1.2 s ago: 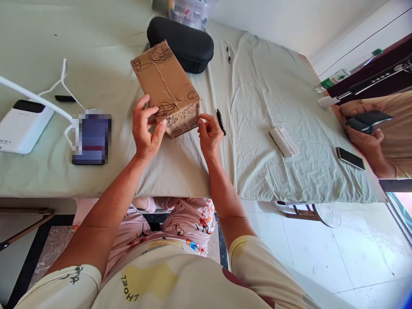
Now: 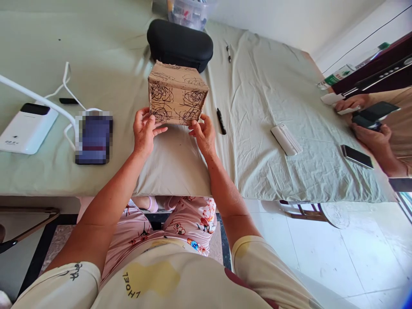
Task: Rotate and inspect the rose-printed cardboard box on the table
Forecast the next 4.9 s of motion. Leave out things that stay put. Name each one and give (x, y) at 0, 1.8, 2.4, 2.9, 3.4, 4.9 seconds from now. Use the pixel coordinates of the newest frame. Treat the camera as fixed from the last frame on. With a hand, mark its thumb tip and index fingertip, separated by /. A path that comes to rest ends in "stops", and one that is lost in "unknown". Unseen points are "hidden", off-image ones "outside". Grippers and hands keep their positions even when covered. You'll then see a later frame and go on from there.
right hand: (193, 120)/(193, 115) (194, 119)/(195, 109) (195, 119)/(198, 106) (192, 118)/(199, 104) (191, 117)/(196, 103) (214, 122)/(215, 110)

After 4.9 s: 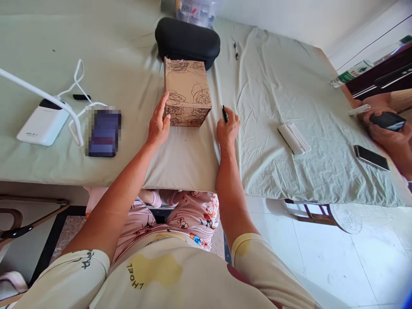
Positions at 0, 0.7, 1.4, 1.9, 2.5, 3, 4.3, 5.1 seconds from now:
black marker pen: (225, 115) (227, 111) (195, 126) (189, 128) (193, 125) (224, 107) (218, 119) (226, 117)
smartphone with lit screen: (104, 133) (104, 133) (104, 133) (104, 133) (104, 133) (104, 133) (106, 133) (157, 129)
left hand: (172, 114)/(168, 93) (174, 113)/(166, 94) (175, 120)/(167, 94) (170, 121)/(166, 94) (171, 117)/(163, 94) (166, 116)/(161, 101) (120, 148)/(87, 143) (171, 149)/(148, 141)
right hand: (220, 118)/(221, 107) (219, 115)/(222, 107) (187, 127)/(186, 125) (182, 127)/(180, 127) (189, 124)/(185, 122) (217, 112)/(216, 103) (202, 124)/(201, 110) (178, 154)/(171, 142)

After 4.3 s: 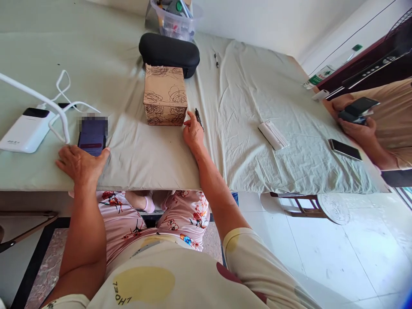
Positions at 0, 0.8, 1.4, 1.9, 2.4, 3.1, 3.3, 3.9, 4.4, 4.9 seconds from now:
rose-printed cardboard box: (165, 95) (165, 95) (165, 95) (165, 95) (165, 95) (167, 94) (166, 95) (164, 88) (162, 85) (160, 94)
smartphone with lit screen: (93, 137) (142, 130) (152, 132) (120, 132) (100, 136) stops
left hand: (108, 151)/(74, 147) (156, 149)/(134, 143) (164, 148)/(142, 141) (133, 149)/(108, 142) (112, 151)/(84, 144) (147, 124)/(144, 114) (150, 131)/(151, 119) (151, 122)/(147, 105) (151, 116)/(146, 100) (150, 117)/(139, 95)
right hand: (187, 126)/(186, 113) (164, 154)/(157, 143) (163, 162)/(164, 158) (160, 155)/(152, 145) (180, 120)/(177, 119) (181, 126)/(180, 104) (180, 126)/(181, 104) (182, 120)/(192, 100) (184, 118)/(187, 110) (178, 125)/(175, 123)

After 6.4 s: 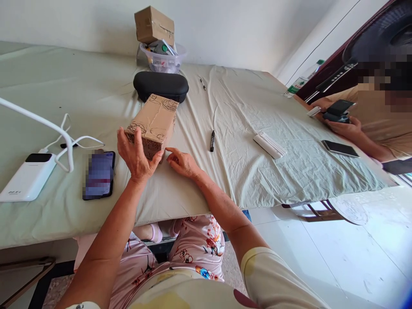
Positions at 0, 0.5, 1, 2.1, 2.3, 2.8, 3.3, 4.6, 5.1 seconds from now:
rose-printed cardboard box: (153, 126) (156, 125) (170, 131) (155, 133) (158, 130) (163, 130) (164, 136) (164, 135) (164, 132)
left hand: (163, 152)/(138, 128) (168, 151)/(147, 132) (169, 160)/(158, 139) (129, 139)/(117, 121) (138, 140)/(132, 127) (152, 144)/(134, 126) (149, 143)/(130, 127) (153, 145)/(145, 134) (155, 152)/(142, 137)
right hand: (171, 161)/(164, 149) (171, 155)/(168, 141) (180, 149)/(175, 138) (192, 135)/(190, 140) (192, 134)/(191, 141) (196, 134)/(196, 141) (190, 139)/(190, 133) (184, 142)/(184, 133) (184, 141)/(188, 138)

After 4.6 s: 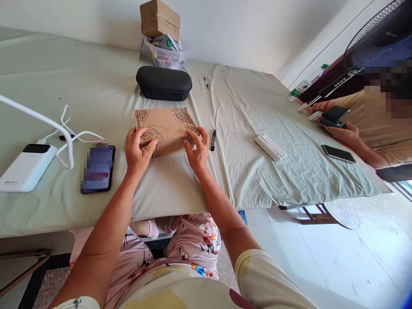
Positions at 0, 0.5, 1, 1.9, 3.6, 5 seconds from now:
rose-printed cardboard box: (165, 131) (166, 128) (166, 127) (163, 125) (166, 124) (161, 122)
left hand: (154, 141)/(146, 129) (156, 148)/(143, 133) (154, 147)/(138, 134) (160, 142)/(129, 126) (159, 148)/(132, 127) (162, 143)/(125, 124)
right hand: (186, 139)/(186, 130) (185, 138)/(190, 136) (182, 145)/(193, 130) (180, 141)/(196, 123) unknown

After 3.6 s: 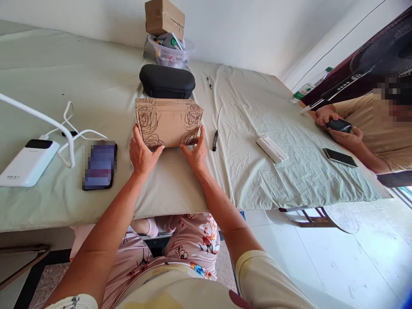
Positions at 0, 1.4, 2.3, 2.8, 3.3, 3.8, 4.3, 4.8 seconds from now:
left hand: (161, 147)/(135, 125) (164, 142)/(128, 122) (151, 142)/(141, 133) (149, 148)/(142, 138) (152, 146)/(142, 134) (161, 149)/(139, 129) (157, 140)/(138, 128) (145, 136)/(140, 131)

